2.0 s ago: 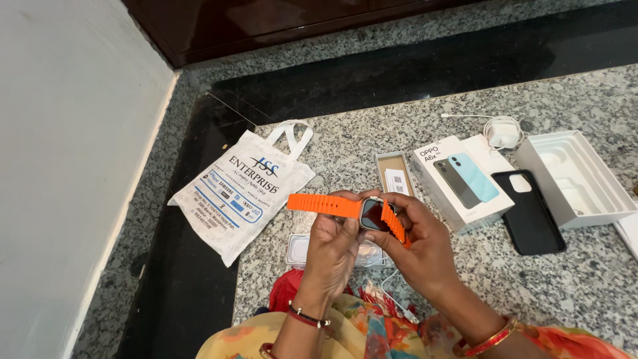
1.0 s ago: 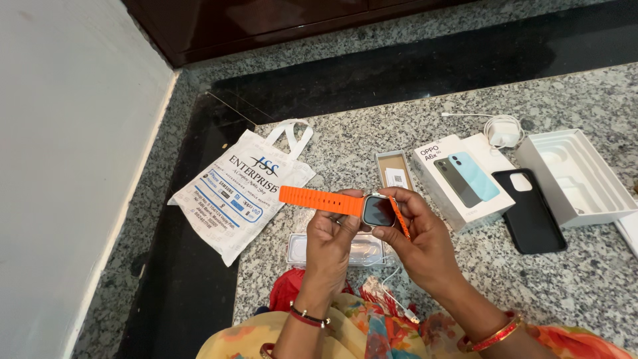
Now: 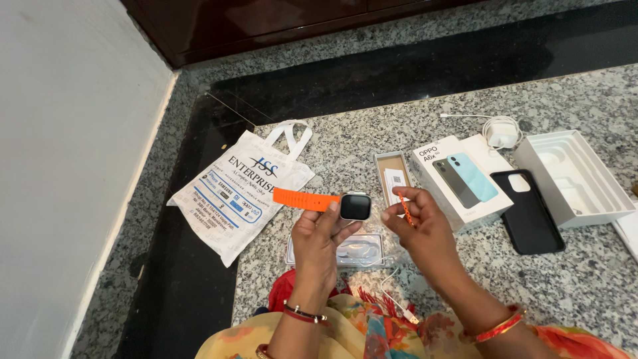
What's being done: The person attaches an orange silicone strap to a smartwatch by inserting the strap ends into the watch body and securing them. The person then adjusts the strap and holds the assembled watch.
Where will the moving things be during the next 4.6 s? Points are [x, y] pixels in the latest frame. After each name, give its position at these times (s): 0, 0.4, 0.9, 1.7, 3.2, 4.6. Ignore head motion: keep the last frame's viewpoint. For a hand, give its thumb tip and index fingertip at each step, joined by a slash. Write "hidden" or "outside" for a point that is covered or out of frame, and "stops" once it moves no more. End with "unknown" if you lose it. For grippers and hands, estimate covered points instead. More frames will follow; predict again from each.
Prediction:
smartwatch with long orange strap: [355, 206] [327, 210] [330, 228] [340, 233] [337, 237] [241, 237]
short orange strap with buckle: [407, 211] [396, 205] [373, 214] [373, 227] [371, 234] [382, 218]
left hand: [332, 204]/[341, 203] [309, 210]/[324, 206] [316, 204]/[330, 210] [327, 203]/[334, 219] [323, 205]/[331, 223] [209, 197]/[247, 156]
right hand: [387, 219]/[395, 197] [393, 211]/[386, 203] [378, 216]/[368, 222] [365, 228]/[364, 238] [359, 236]/[364, 250] [395, 203]/[372, 194]

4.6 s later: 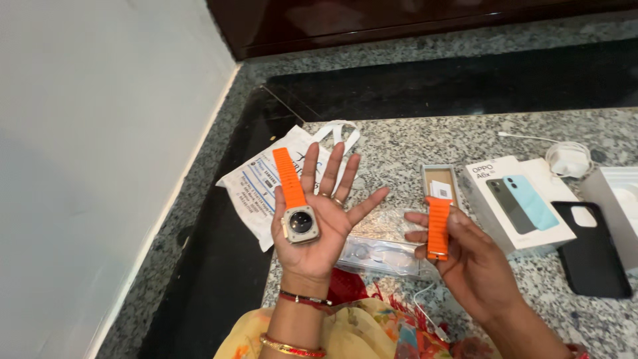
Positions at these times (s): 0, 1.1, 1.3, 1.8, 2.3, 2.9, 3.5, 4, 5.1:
smartwatch with long orange strap: [300, 223] [360, 220] [377, 224] [397, 232] [392, 226] [395, 226] [396, 226] [395, 226] [381, 221]
short orange strap with buckle: [438, 228] [433, 239] [424, 236] [432, 231] [433, 229] [434, 231] [434, 232] [432, 233] [405, 251]
left hand: [277, 182]/[316, 148] [344, 211]/[361, 205] [359, 215]/[372, 210] [385, 215]/[406, 229] [376, 214]/[385, 219] [380, 213]/[390, 217] [383, 218]/[392, 218] [383, 215]/[392, 218] [370, 213]/[382, 216]
right hand: [455, 215]/[429, 203] [433, 230]/[414, 223] [416, 236]/[407, 233] [416, 232]/[411, 234] [427, 230]/[418, 236] [425, 233]/[427, 232] [427, 234]/[428, 235] [423, 237]/[430, 243] [407, 249]/[405, 256]

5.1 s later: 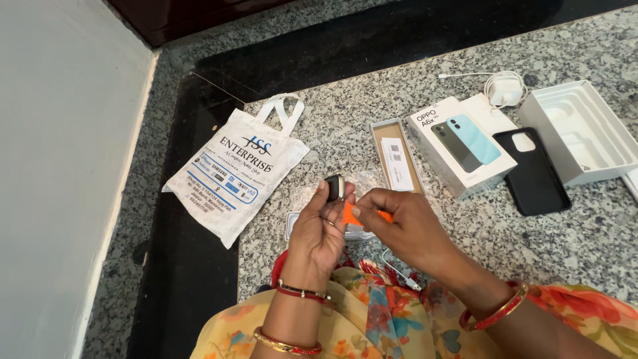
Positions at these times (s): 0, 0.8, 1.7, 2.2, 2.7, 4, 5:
smartwatch with long orange strap: [334, 188] [345, 192] [347, 189] [349, 190] [348, 191] [341, 193] [340, 194]
short orange strap with buckle: [359, 214] [364, 219] [370, 210] [372, 208] [373, 209] [360, 217] [357, 224]
left hand: [321, 183]/[335, 184] [335, 185]/[341, 194] [337, 185]/[342, 194] [339, 184]/[344, 193] [337, 188]/[342, 196] [324, 185]/[338, 187] [326, 186]/[341, 190]
right hand: [359, 212]/[360, 219] [367, 208]/[367, 221] [374, 198]/[374, 213] [377, 196]/[375, 210] [375, 195]/[376, 212] [361, 213]/[372, 226] [360, 215]/[378, 230]

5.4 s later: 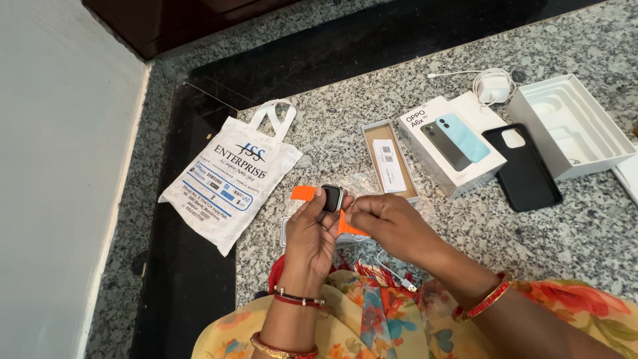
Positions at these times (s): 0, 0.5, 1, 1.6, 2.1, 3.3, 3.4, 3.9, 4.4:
short orange strap with buckle: [350, 225] [353, 222] [354, 224] [353, 224] [351, 223] [362, 199] [363, 196] [357, 212] [352, 225]
left hand: [317, 190]/[333, 193] [320, 190]/[331, 198] [317, 190]/[332, 195] [324, 189]/[334, 197] [322, 189]/[325, 204] [331, 194]/[340, 199] [331, 194]/[340, 199] [317, 193]/[332, 195] [319, 192]/[336, 195]
right hand: [352, 216]/[369, 231] [355, 212]/[358, 228] [356, 216]/[367, 231] [355, 215]/[365, 233] [353, 212]/[351, 220] [366, 191]/[369, 209] [367, 188]/[371, 208] [363, 205]/[366, 221] [355, 216]/[370, 231]

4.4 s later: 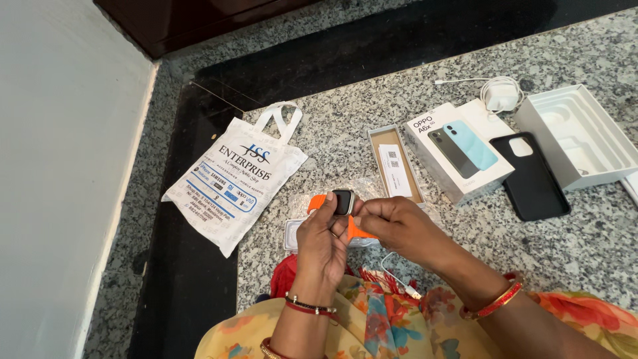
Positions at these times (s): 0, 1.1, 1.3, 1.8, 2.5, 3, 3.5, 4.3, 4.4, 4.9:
short orange strap with buckle: [360, 229] [364, 222] [361, 221] [358, 219] [366, 212] [381, 187] [358, 225] [363, 222] [364, 221] [367, 217]
left hand: [328, 195]/[344, 200] [331, 196]/[342, 196] [328, 196]/[339, 197] [326, 197]/[338, 200] [332, 196]/[336, 199] [342, 199]/[353, 205] [325, 196]/[340, 196] [332, 193]/[342, 197] stops
right hand: [364, 221]/[378, 236] [365, 209]/[364, 225] [366, 209]/[365, 225] [363, 211]/[364, 227] [371, 205]/[374, 222] [388, 183]/[387, 198] [363, 216]/[375, 236] [366, 209]/[375, 230] [368, 208]/[375, 229] [370, 206]/[371, 223]

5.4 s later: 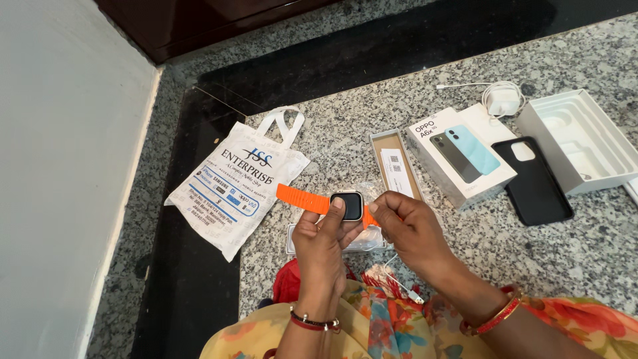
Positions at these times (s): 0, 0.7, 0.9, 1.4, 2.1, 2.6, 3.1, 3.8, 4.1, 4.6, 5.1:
smartwatch with long orange strap: [347, 206] [348, 206] [349, 206] [349, 206] [350, 208] [350, 208] [342, 216] [357, 206] [365, 205] [354, 203] [339, 210]
short orange strap with buckle: [370, 216] [373, 213] [372, 212] [374, 211] [374, 210] [375, 210] [366, 234] [386, 208] [386, 208] [377, 209] [368, 222]
left hand: [339, 202]/[342, 203] [340, 203]/[341, 201] [341, 203]/[341, 200] [341, 203]/[342, 201] [340, 205]/[341, 204] [342, 207]/[341, 205] [330, 198]/[343, 202] [356, 212]/[348, 188] [366, 213]/[362, 191] [349, 203]/[351, 195] [332, 200]/[345, 199]
right hand: [374, 207]/[372, 223] [377, 204]/[376, 221] [377, 203]/[374, 218] [377, 201]/[377, 219] [377, 199]/[375, 217] [376, 198]/[376, 216] [360, 228]/[360, 239] [373, 213]/[368, 218] [375, 210]/[370, 216] [372, 214]/[371, 224] [358, 224]/[353, 230]

